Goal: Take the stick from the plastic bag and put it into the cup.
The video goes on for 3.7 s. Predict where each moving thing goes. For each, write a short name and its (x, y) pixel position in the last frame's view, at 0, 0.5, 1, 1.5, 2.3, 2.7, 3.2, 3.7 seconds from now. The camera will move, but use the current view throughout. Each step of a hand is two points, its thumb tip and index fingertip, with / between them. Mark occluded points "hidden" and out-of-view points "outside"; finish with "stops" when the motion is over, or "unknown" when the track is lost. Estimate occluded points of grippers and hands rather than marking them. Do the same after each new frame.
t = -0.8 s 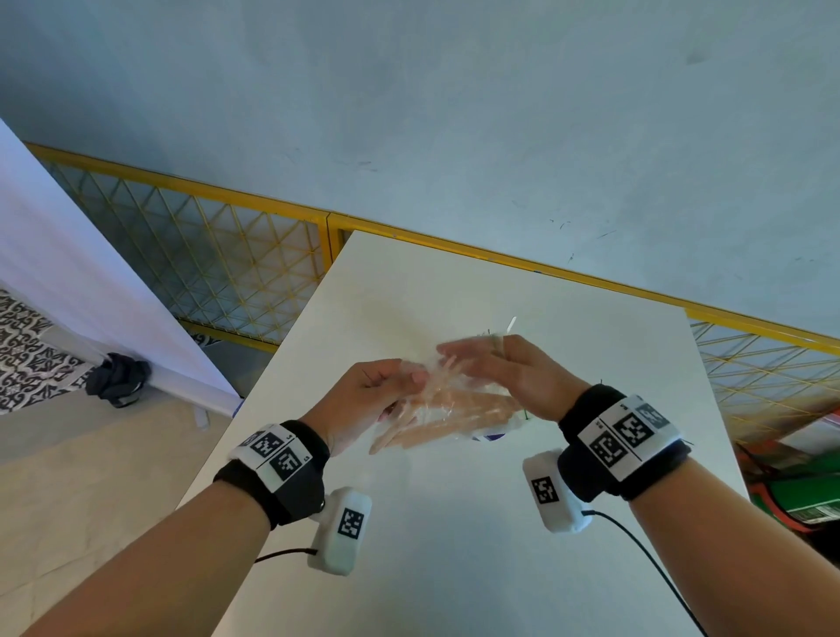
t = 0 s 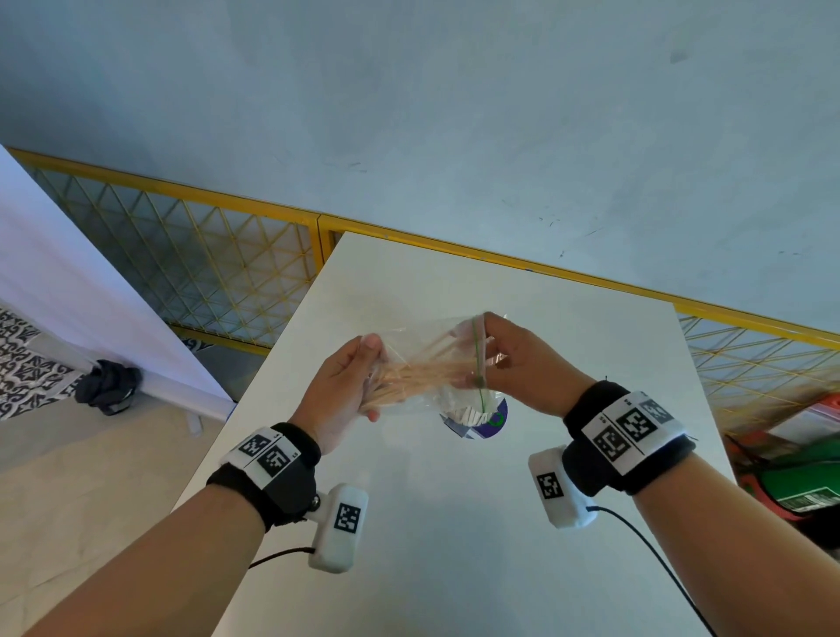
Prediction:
clear plastic zip bag: (427, 366) (413, 361) (406, 364) (382, 358) (377, 345) (381, 335) (384, 344) (384, 344)
bunch of wooden sticks: (417, 377) (418, 381) (435, 369) (517, 321) (494, 326) (481, 363) hidden hidden
left hand: (375, 335)/(387, 365) (364, 338)/(372, 372) (353, 336)/(363, 364) (333, 342)/(347, 365) (333, 348)/(344, 354) (335, 347)/(347, 350) (342, 354)/(348, 358) (342, 351)/(352, 354)
right hand: (453, 376)/(456, 344) (445, 381)/(439, 366) (467, 359)/(457, 351) (539, 306)/(533, 302) (509, 292)/(503, 295) (494, 335)/(491, 346) (462, 347)/(466, 333) (473, 320)/(486, 297)

